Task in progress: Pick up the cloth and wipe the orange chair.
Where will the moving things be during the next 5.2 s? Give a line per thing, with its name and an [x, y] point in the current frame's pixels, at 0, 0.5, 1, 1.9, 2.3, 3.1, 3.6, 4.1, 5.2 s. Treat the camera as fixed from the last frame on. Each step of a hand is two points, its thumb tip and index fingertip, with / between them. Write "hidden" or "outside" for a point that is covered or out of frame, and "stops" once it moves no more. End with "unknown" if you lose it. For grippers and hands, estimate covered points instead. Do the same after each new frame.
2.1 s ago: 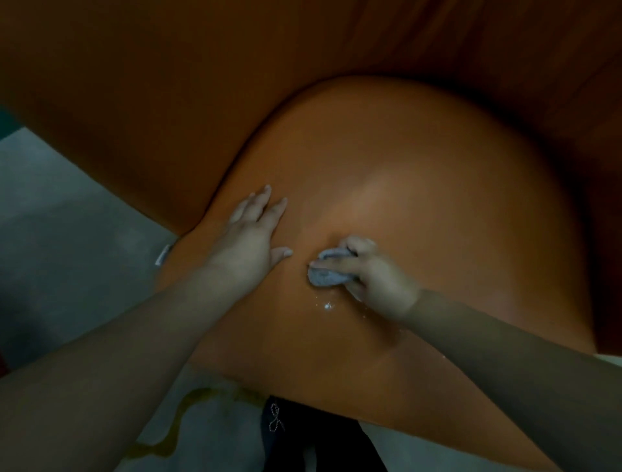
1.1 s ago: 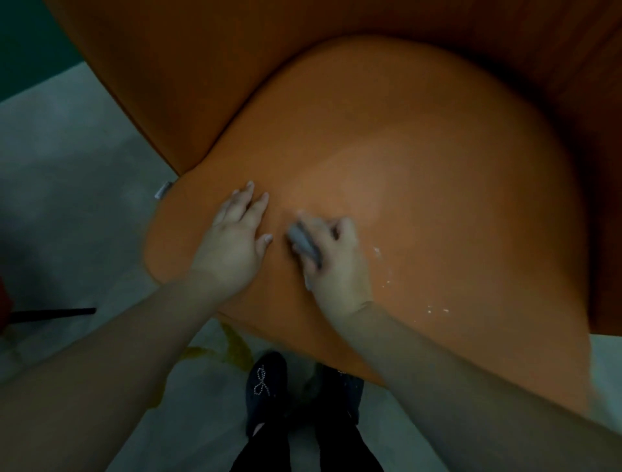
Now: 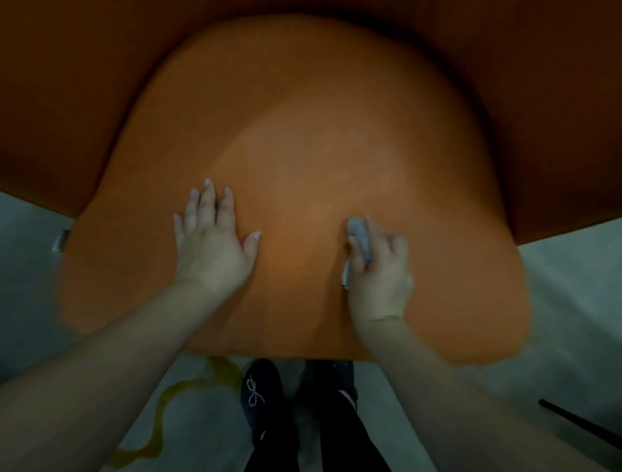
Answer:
gray cleaning cloth: [357, 243] [350, 263] [332, 272] [337, 190] hidden hidden hidden hidden outside
left hand: [255, 227]/[221, 186] [268, 230]/[225, 187] [264, 236]/[227, 187] [191, 213]/[172, 158] outside unknown
right hand: [355, 240]/[371, 217] [341, 269]/[358, 238] [324, 281]/[340, 245] [326, 169]/[337, 136] unknown

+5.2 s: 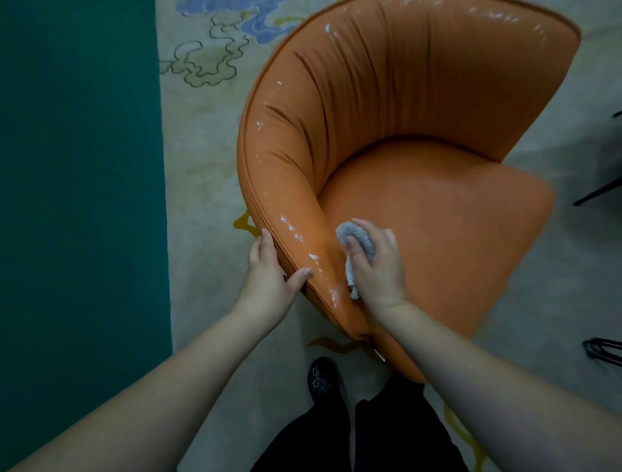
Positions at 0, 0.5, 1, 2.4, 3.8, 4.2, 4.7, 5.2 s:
gray cleaning cloth: [354, 249] [330, 270] [345, 246] [303, 209] [258, 144] [266, 123] [288, 122] [288, 109]
left hand: [308, 268]/[260, 227] [304, 270]/[262, 229] [307, 270]/[264, 228] [293, 240]/[236, 187] [261, 173]/[234, 116] [262, 151]/[240, 98] [264, 139]/[250, 85] [265, 109]/[270, 54]
right hand: [346, 237]/[351, 219] [322, 264]/[323, 242] [345, 235]/[350, 219] [293, 202]/[294, 178] [251, 136]/[258, 114] [259, 119]/[264, 97] [279, 115]/[288, 96] [286, 103]/[297, 85]

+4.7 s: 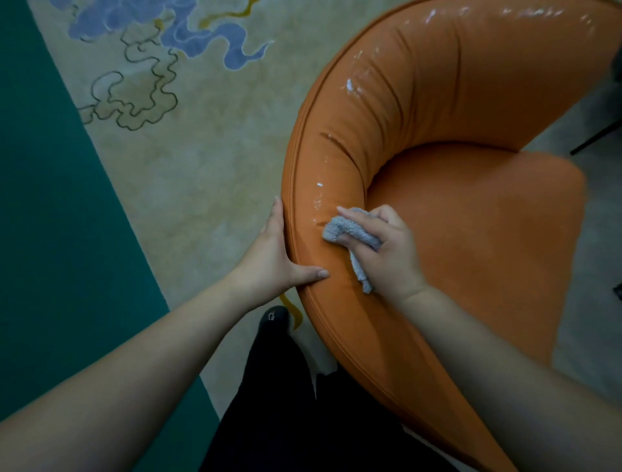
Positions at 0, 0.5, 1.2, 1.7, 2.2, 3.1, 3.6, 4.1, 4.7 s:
gray cleaning cloth: [352, 238] [342, 217] [359, 184] [332, 153] [376, 162] [363, 100] [365, 88] [369, 85] [376, 62]
left hand: [332, 273]/[275, 191] [317, 228]/[286, 141] [318, 199]/[295, 115] [325, 177]/[297, 103] [330, 148]/[315, 73] [339, 114]/[341, 46] [341, 114]/[340, 44] [346, 106]/[345, 40] [355, 102]/[351, 38]
right hand: [338, 233]/[341, 203] [336, 209]/[343, 182] [357, 169]/[369, 149] [325, 142]/[337, 115] [372, 150]/[385, 133] [355, 93]/[371, 70] [352, 85]/[367, 53] [358, 79]/[375, 50] [377, 60]/[385, 28]

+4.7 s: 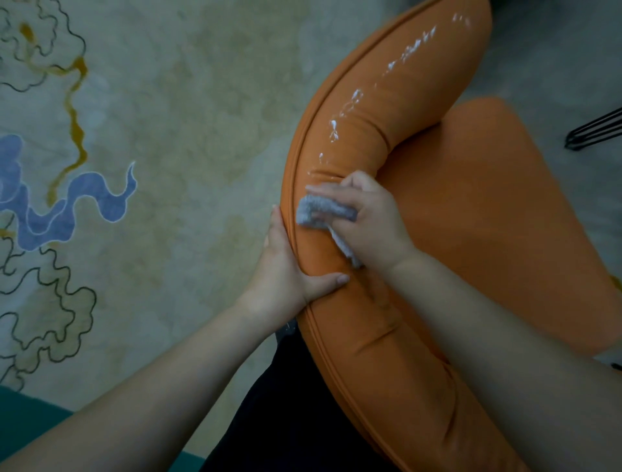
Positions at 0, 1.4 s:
gray cleaning cloth: [327, 217] [347, 112]
left hand: [346, 278]/[275, 202] [339, 160]/[320, 81]
right hand: [324, 212]/[310, 182] [343, 93]/[355, 77]

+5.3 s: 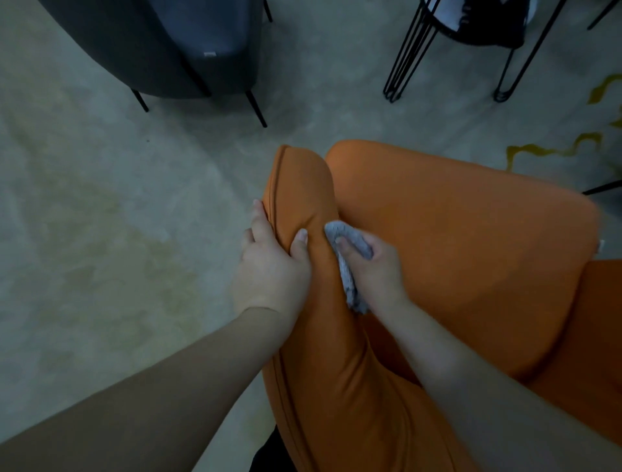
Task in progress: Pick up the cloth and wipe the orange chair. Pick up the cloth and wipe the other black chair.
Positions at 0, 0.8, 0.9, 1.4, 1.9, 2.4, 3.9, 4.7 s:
gray cleaning cloth: [347, 253] [423, 305] [430, 297] [298, 195] [217, 93] outside outside outside
left hand: [289, 236]/[252, 202] [291, 261]/[257, 219] [282, 273]/[251, 229] [151, 194]/[143, 131] [94, 117]/[101, 61] [150, 15]/outside outside outside
right hand: [336, 237]/[330, 233] [413, 279]/[403, 279] [419, 272]/[409, 266] [286, 162]/[281, 166] [213, 60]/[199, 68] outside outside outside

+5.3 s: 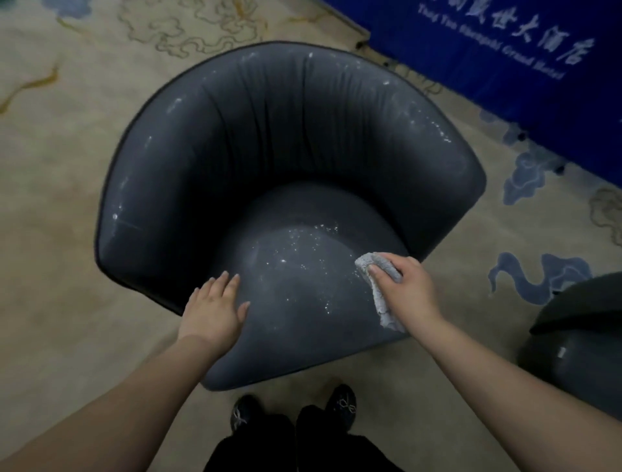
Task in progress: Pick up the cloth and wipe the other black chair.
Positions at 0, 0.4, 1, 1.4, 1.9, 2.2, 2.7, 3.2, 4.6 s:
gray cleaning cloth: [379, 280] [350, 270] [292, 241] [256, 237] [249, 237] [256, 246] [283, 222] [298, 215] [327, 239]
left hand: [248, 297]/[235, 269] [251, 297]/[240, 272] [253, 267]/[237, 245] [253, 267]/[238, 244] [246, 281]/[234, 253] [248, 281]/[234, 255] [251, 269]/[248, 248] [262, 255]/[261, 237] [275, 256]/[272, 230]
right hand: [371, 266]/[369, 255] [344, 257]/[342, 250] [285, 234]/[284, 228] [250, 240]/[247, 227] [246, 242]/[240, 228] [256, 247]/[247, 237] [288, 222]/[275, 212] [302, 217]/[291, 209] [330, 239]/[320, 232]

